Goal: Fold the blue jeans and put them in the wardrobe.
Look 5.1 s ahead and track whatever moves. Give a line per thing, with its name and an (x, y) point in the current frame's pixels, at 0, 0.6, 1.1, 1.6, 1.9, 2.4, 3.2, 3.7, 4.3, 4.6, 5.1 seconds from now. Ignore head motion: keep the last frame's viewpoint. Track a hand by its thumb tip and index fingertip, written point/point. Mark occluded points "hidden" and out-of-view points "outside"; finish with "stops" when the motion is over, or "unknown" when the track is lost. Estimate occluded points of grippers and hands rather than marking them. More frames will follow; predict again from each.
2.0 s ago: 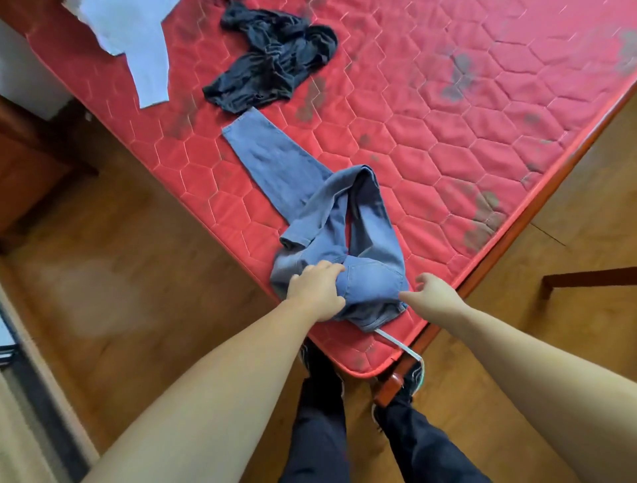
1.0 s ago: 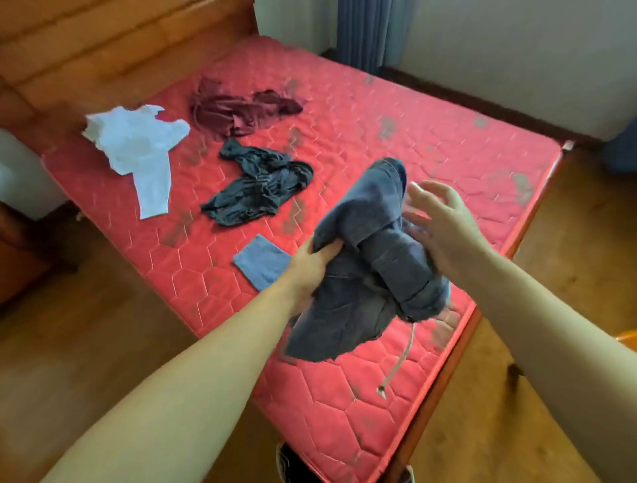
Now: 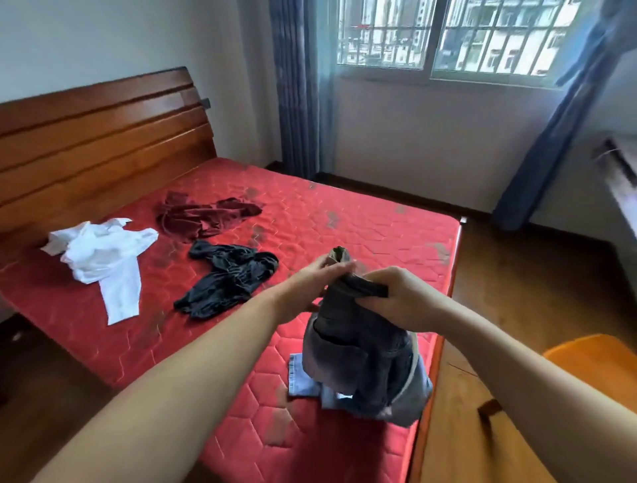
blue jeans: (360, 349) (276, 397) (288, 398) (234, 377) (215, 393) (282, 355) (320, 243) (363, 46) (303, 320) (299, 342) (297, 343)
left hand: (354, 266)/(356, 272) (296, 285)/(302, 281) (263, 217)/(271, 201) (213, 243)/(224, 241) (198, 279)/(210, 268) (230, 318)/(226, 316) (292, 181)/(303, 184) (308, 28)/(320, 20) (252, 333)/(258, 333) (231, 376)/(238, 369) (249, 409)/(245, 406)
right hand: (360, 298)/(359, 304) outside/(265, 444) outside/(266, 464) (296, 384)/(291, 350) (230, 377)/(274, 365) (323, 324)/(326, 324) (383, 214)/(380, 210) (431, 21)/(439, 13) (314, 374)/(313, 371) (294, 419)/(308, 412) (275, 400)/(272, 406)

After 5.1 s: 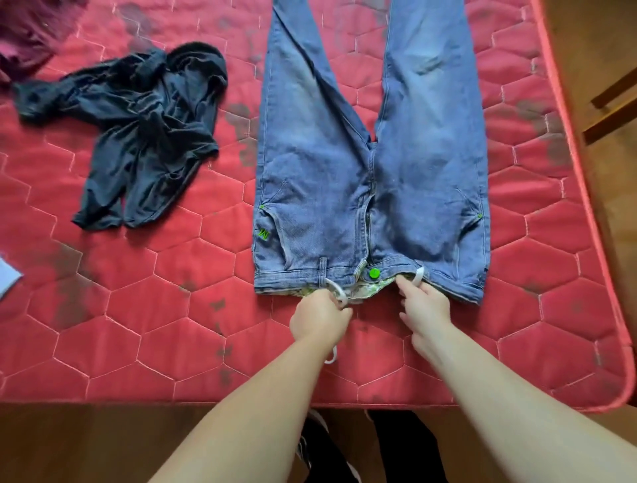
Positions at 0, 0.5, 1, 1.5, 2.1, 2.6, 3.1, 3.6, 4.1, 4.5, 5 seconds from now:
blue jeans: (371, 174) (371, 160) (378, 149) (372, 168) (371, 176) (367, 214) (365, 205) (360, 167) (353, 158) (338, 152) (304, 102)
left hand: (349, 307)/(336, 306) (328, 315)/(321, 324) (338, 151)/(326, 136) (344, 224)/(342, 185) (307, 302)/(335, 262) (298, 321)/(316, 319) (293, 217)/(293, 221) (298, 163)/(296, 161) (282, 130)/(278, 109) (298, 96)/(290, 75) (293, 70)/(281, 49)
right hand: (390, 277)/(392, 286) (408, 207)/(416, 225) (408, 146)/(409, 161) (390, 227)/(400, 230) (426, 324)/(424, 277) (453, 325)/(453, 328) (454, 235)/(461, 233) (410, 159)/(414, 154) (314, 121)/(315, 103) (307, 84)/(319, 71) (310, 11)/(313, 18)

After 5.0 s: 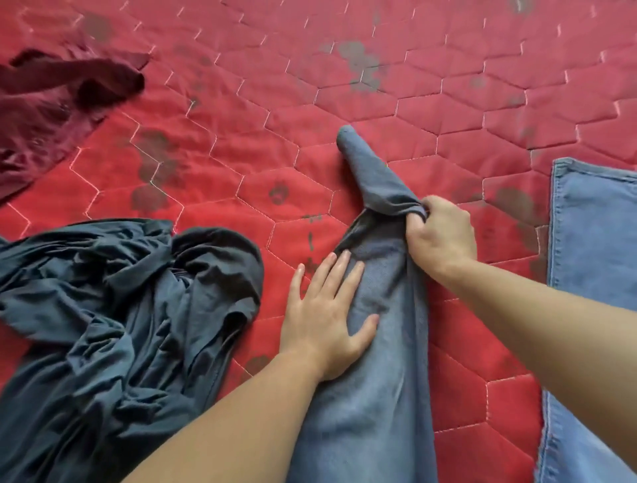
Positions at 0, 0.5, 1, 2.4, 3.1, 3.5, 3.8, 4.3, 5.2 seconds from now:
blue jeans: (383, 373) (401, 322) outside outside outside outside outside outside outside
left hand: (375, 312)/(357, 258) (373, 319)/(357, 270) (369, 319)/(357, 271) outside outside outside outside outside outside
right hand: (416, 212)/(417, 220) (416, 193)/(433, 156) (407, 460)/(417, 424) outside outside outside outside outside (599, 322)/(609, 281)

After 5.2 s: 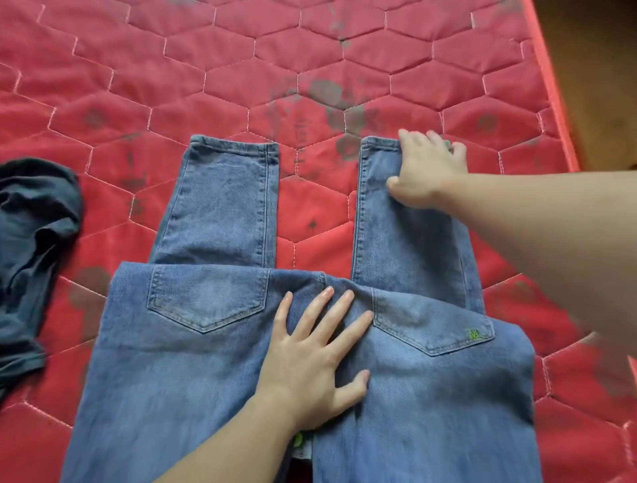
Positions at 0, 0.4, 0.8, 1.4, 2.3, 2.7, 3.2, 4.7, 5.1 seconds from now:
blue jeans: (328, 334) (324, 361) (306, 393) (295, 376) (273, 383) (248, 451) (295, 415) (126, 451) (155, 405)
left hand: (365, 374)/(366, 315) (363, 373)/(363, 314) (334, 394)/(332, 341) (222, 408)/(217, 336) (207, 414)/(210, 348) (42, 365)/(132, 376) (182, 426)/(185, 370) (95, 400)/(85, 459) (111, 373)/(118, 363)
right hand: (395, 176)/(404, 140) (412, 226)/(425, 222) (433, 482)/(440, 469) (312, 329)/(336, 343) (213, 192)/(230, 198) (173, 447)/(173, 434) outside/(223, 425) outside/(32, 424) (170, 468)/(186, 415)

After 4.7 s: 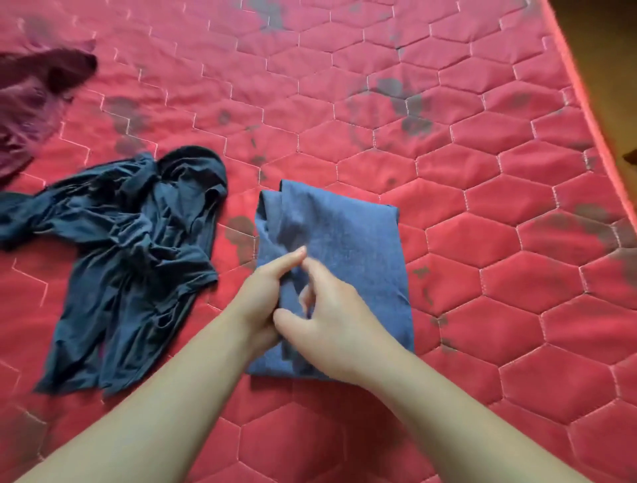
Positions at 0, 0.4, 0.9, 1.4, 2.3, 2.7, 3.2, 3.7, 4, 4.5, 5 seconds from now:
blue jeans: (338, 274) (316, 286) (320, 287) (322, 312) hidden hidden hidden hidden hidden hidden hidden
left hand: (312, 254)/(318, 278) (276, 275)/(278, 270) (282, 300)/(251, 275) (299, 309)/(301, 322) unknown
right hand: (279, 311)/(284, 263) (342, 309)/(343, 284) (343, 288)/(382, 260) (347, 292)/(354, 301) unknown

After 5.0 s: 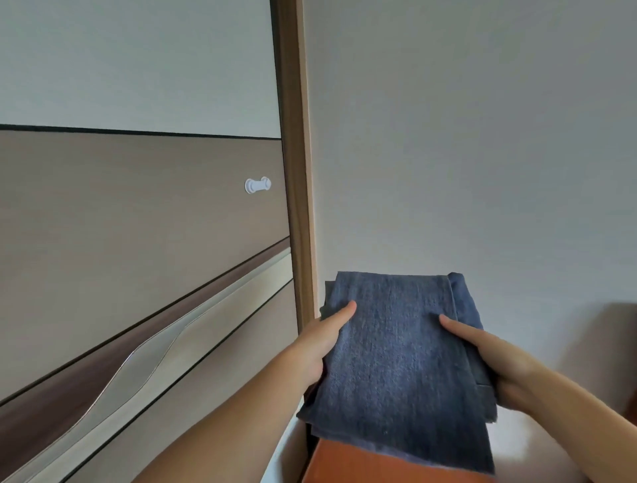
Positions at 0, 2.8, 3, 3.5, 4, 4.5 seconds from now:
blue jeans: (400, 367) (340, 263) (333, 275) (293, 297) (255, 317) (233, 329)
sliding wardrobe door with white latch: (149, 249) (164, 238) (126, 251) (13, 287) outside outside
left hand: (362, 302)/(357, 320) (270, 291)/(256, 275) (255, 302)/(239, 289) (217, 331)/(199, 316) (173, 364)/(151, 348) (179, 309)/(165, 333)
right hand: (435, 326)/(425, 339) (354, 240)/(345, 249) (347, 249)/(337, 258) (308, 265)/(298, 275) (270, 280)/(261, 290) (242, 289)/(234, 299)

